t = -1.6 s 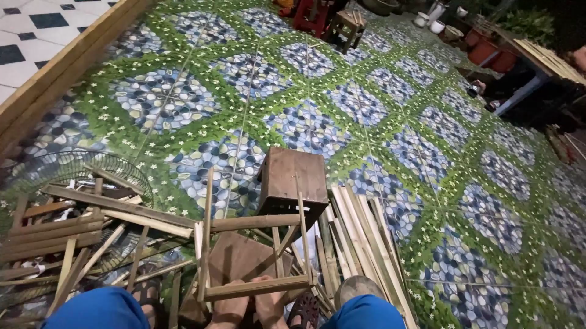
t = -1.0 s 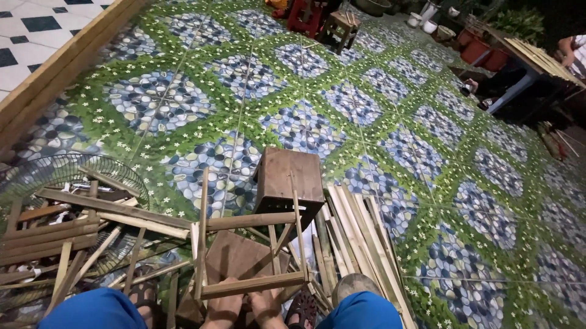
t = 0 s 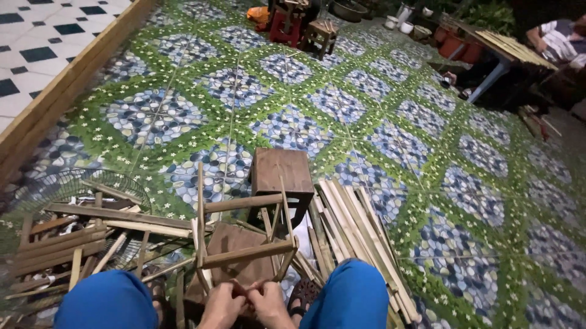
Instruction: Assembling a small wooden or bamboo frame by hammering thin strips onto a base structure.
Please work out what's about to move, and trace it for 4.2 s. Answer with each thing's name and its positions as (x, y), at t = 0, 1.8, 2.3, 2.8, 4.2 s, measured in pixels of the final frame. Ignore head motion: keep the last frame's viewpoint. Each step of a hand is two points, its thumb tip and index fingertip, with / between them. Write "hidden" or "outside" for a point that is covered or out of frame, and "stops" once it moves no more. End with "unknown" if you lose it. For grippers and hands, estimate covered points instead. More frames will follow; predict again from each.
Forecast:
left hand: (242, 299)/(244, 296) (202, 297)/(198, 300) (222, 317)/(225, 318) unknown
right hand: (250, 292)/(247, 294) (244, 262)/(232, 256) (259, 306)/(255, 303) (312, 228)/(312, 223) (287, 194)/(278, 186)

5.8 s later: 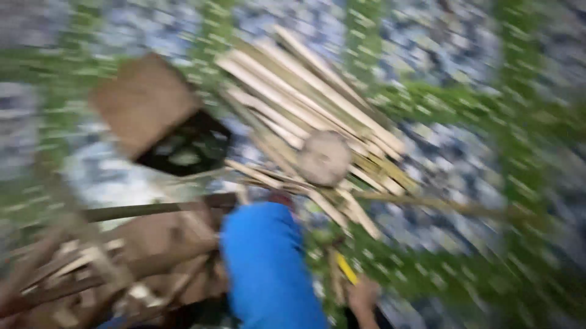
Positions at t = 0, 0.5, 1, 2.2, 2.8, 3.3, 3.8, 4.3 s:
bamboo frame: (110, 256) (110, 256) (110, 256) (128, 257) (149, 250) (174, 243) (163, 250) (145, 263)
claw hammer with yellow and black handle: (348, 271) hidden hidden (219, 253) (242, 236) (262, 206) hidden hidden
left hand: (83, 278)/(84, 274) (2, 295)/outside outside (141, 254)/(141, 250) (151, 246)/(148, 244) (146, 249)/(146, 248) (147, 249)/(148, 252) (143, 251)/(144, 254)

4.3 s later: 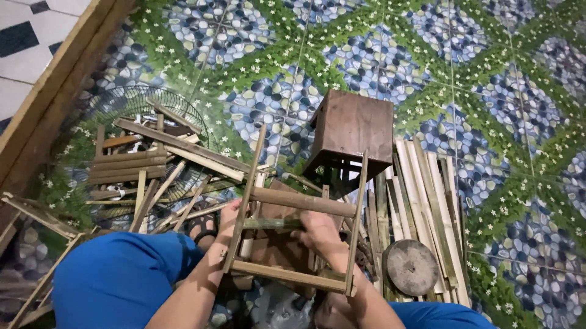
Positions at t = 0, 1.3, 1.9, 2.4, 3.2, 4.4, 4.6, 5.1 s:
bamboo frame: (295, 234) (295, 231) (300, 238) (295, 237) (295, 237) (296, 208) (298, 204) (305, 241)
claw hammer with yellow and black handle: hidden (325, 260) (323, 252) (324, 263) (332, 266) (337, 257) (342, 251) (404, 248)
left hand: (251, 204)/(249, 207) (192, 150)/(192, 148) (200, 147)/(199, 144) (330, 242)/(334, 236) (337, 231)/(332, 226) (345, 228)/(342, 225) (344, 223)/(343, 223) (324, 193)/(328, 190)
right hand: (295, 235)/(301, 222) (327, 223)/(324, 224) (328, 222)/(324, 219) (325, 219)/(323, 212) (328, 226)/(322, 213) (328, 266)/(329, 269) (328, 257)/(334, 263) (389, 246)/(392, 264)

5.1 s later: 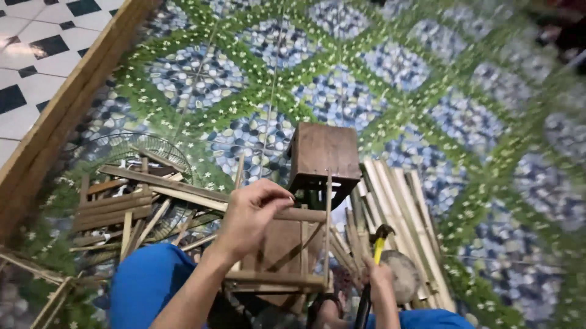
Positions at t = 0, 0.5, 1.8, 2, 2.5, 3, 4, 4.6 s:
claw hammer with yellow and black handle: (376, 256) (392, 295) (391, 303) (390, 301) (374, 277) (357, 247) (353, 238) (363, 232)
left hand: (288, 203)/(292, 200) (319, 205)/(323, 205) (321, 214)/(324, 211) (321, 214)/(324, 212) (320, 211)/(322, 209) (322, 212)/(324, 206) (320, 204)/(317, 210) (317, 202)/(315, 211)
right hand: (364, 257)/(368, 273) (376, 305)/(377, 314) (376, 309)/(380, 326) (374, 309)/(378, 325) (364, 290)/(370, 311) (349, 264)/(354, 279) (346, 254)/(355, 265) (353, 251)/(357, 252)

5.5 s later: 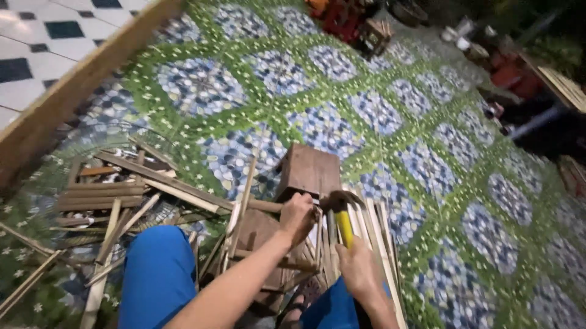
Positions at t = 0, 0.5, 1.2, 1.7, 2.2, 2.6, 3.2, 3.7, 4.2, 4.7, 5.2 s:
claw hammer with yellow and black handle: (345, 229) (345, 233) (351, 229) (344, 232) (343, 233) (348, 236) (345, 235) (348, 241) stops
left hand: (310, 208)/(309, 213) (315, 214)/(316, 214) (317, 207)/(316, 215) (312, 204)/(312, 210) (315, 208)/(310, 215) (317, 212)/(319, 211) (315, 205)/(316, 213) (311, 210)/(320, 214) (323, 213)/(320, 213) (317, 210)/(323, 216) (318, 210)/(324, 214)
right hand: (339, 245)/(345, 253) (339, 248)/(340, 254) (342, 243)/(345, 249) (339, 245)/(343, 256) (339, 248)/(343, 256) (342, 252)/(345, 257) (338, 249)/(340, 252) (340, 257)/(343, 264) (340, 252)/(342, 258) stops

